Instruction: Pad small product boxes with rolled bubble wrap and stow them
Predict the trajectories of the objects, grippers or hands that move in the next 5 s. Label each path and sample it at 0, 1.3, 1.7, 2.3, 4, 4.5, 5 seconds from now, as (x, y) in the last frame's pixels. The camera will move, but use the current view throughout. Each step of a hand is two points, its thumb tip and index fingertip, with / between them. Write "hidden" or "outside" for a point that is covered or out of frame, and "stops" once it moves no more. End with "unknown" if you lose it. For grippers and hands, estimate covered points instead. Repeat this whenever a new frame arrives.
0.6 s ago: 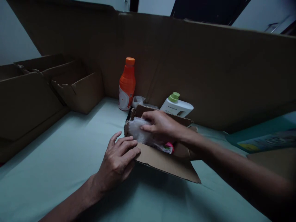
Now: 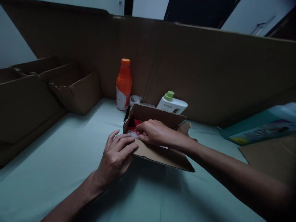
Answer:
bubble wrap strip: (133, 134) (161, 208) outside (279, 208) hidden hidden hidden
small cardboard box with red and pink packets: (157, 139) (182, 201) outside (295, 210) hidden hidden hidden
small cardboard box with cracker bag: (78, 93) (78, 93) (78, 93) (78, 93) (78, 93) (82, 93) (89, 119)
left hand: (130, 149)/(139, 146) outside/(145, 214) outside outside/(230, 186) (141, 190)/(143, 175) (75, 95)/(68, 82) (52, 137)/(55, 136)
right hand: (137, 135)/(138, 136) (216, 213)/(207, 191) outside outside/(271, 221) (183, 185)/(180, 172) (116, 175)/(109, 165) (125, 165)/(121, 157)

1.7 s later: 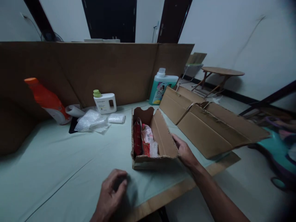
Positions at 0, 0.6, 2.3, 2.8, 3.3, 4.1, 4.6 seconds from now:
bubble wrap strip: (154, 149) (164, 125) hidden hidden hidden hidden hidden
small cardboard box with red and pink packets: (150, 141) (161, 121) hidden hidden hidden (159, 106) (159, 106)
small cardboard box with cracker bag: outside outside outside outside (10, 146) (94, 142) (95, 141)
small folded bubble wrap piece: (117, 118) (117, 118) (117, 118) (117, 118) (117, 118) (117, 118) (130, 124)
left hand: (126, 179)/(130, 175) (154, 145)/(148, 129) (96, 170)/(96, 159) outside outside (71, 174)/(68, 162) (80, 167)/(76, 162)
right hand: (165, 144)/(161, 131) (168, 139)/(166, 134) (131, 147)/(129, 140) (72, 175)/(61, 172) (76, 162)/(69, 158) (111, 134)/(109, 131) (129, 119)/(131, 123)

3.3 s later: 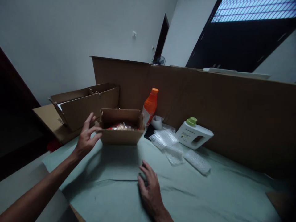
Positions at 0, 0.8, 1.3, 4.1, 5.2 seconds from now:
small cardboard box with cracker bag: (121, 127) (163, 170) (163, 170) (145, 183) (170, 149)
long bubble wrap strip: (174, 154) hidden hidden outside outside
small folded bubble wrap piece: (197, 162) (197, 162) (227, 200) outside outside
left hand: (102, 132)/(103, 132) (136, 186)/(135, 168) (143, 187)/(140, 174) (133, 191)/(122, 181) outside
right hand: (141, 177)/(139, 167) (190, 185)/(186, 176) (236, 196)/(229, 200) (279, 221)/(268, 216) outside

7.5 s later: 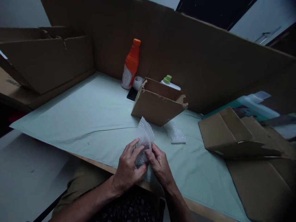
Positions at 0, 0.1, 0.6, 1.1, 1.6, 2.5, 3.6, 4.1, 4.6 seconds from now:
long bubble wrap strip: (144, 141) (143, 139) (145, 141) (147, 136) (144, 145) (139, 137) (147, 172) (149, 151) (147, 146)
left hand: (143, 160)/(146, 147) (139, 158)/(145, 149) (134, 160)/(141, 156) (113, 126)/(115, 125) (116, 124)/(117, 124) (131, 137)/(134, 131) (143, 130)/(151, 121) (138, 166)/(144, 153) (138, 154)/(141, 138)
right hand: (146, 148)/(146, 154) (145, 147)/(144, 154) (144, 143)/(142, 149) (176, 147)/(175, 149) (165, 164)/(165, 167) (145, 146)/(141, 138) (159, 194)/(151, 192) (162, 174)/(157, 163) (156, 174)/(152, 163)

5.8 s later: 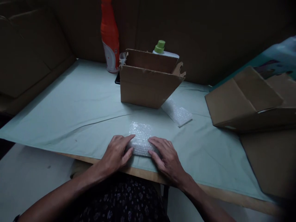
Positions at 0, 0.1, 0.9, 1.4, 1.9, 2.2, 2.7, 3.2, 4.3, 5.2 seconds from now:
small cardboard box with cracker bag: (150, 80) (150, 80) (150, 80) (153, 81) (154, 80) (154, 79) (145, 83) (142, 79) outside outside
long bubble wrap strip: (141, 139) (142, 139) (141, 145) (159, 134) (143, 72) (139, 73) (133, 74) (123, 69) outside hidden
small folded bubble wrap piece: (178, 113) (178, 113) (178, 113) (178, 113) (178, 113) (178, 113) (178, 113) (178, 113) (178, 113) (179, 80)
left hand: (131, 147)/(135, 136) (132, 142)/(135, 131) (138, 142)/(130, 126) (132, 80)/(137, 70) (132, 89)/(139, 87) (133, 88)/(139, 85) (131, 95)/(126, 83) (129, 101)/(119, 85) (229, 180)/(241, 160) (120, 140)/(126, 129)
right hand: (151, 151)/(147, 144) (150, 152)/(147, 144) (149, 150)/(144, 139) (170, 134)/(165, 128) (150, 64)/(147, 66) (136, 75)/(131, 77) (169, 99)/(173, 88) (167, 101)/(172, 84) (253, 209)/(265, 202) (179, 87)/(178, 86)

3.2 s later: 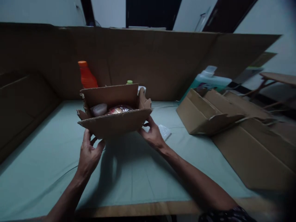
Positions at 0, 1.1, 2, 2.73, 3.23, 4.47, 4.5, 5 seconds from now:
small cardboard box with cracker bag: (116, 114) (253, 158) stops
long bubble wrap strip: (99, 110) (240, 136) hidden hidden hidden hidden hidden hidden
small folded bubble wrap piece: (164, 132) (164, 132) (147, 105) (123, 104) (122, 105) hidden hidden hidden
small cardboard box with white carton: outside outside outside outside (65, 148) (106, 132) (107, 132) (103, 133)
left hand: (107, 137)/(97, 124) (210, 184)/(211, 161) (108, 174)/(112, 159) outside (24, 174)/(33, 172) (92, 154)/(93, 147) (92, 153)/(92, 147) (90, 153)/(88, 151)
right hand: (138, 128)/(139, 113) (237, 209)/(243, 196) (149, 111)/(149, 109) (120, 114)/(121, 111) (119, 115)/(119, 111) (104, 130)/(114, 129) (104, 132)/(113, 130) (134, 127)/(130, 131)

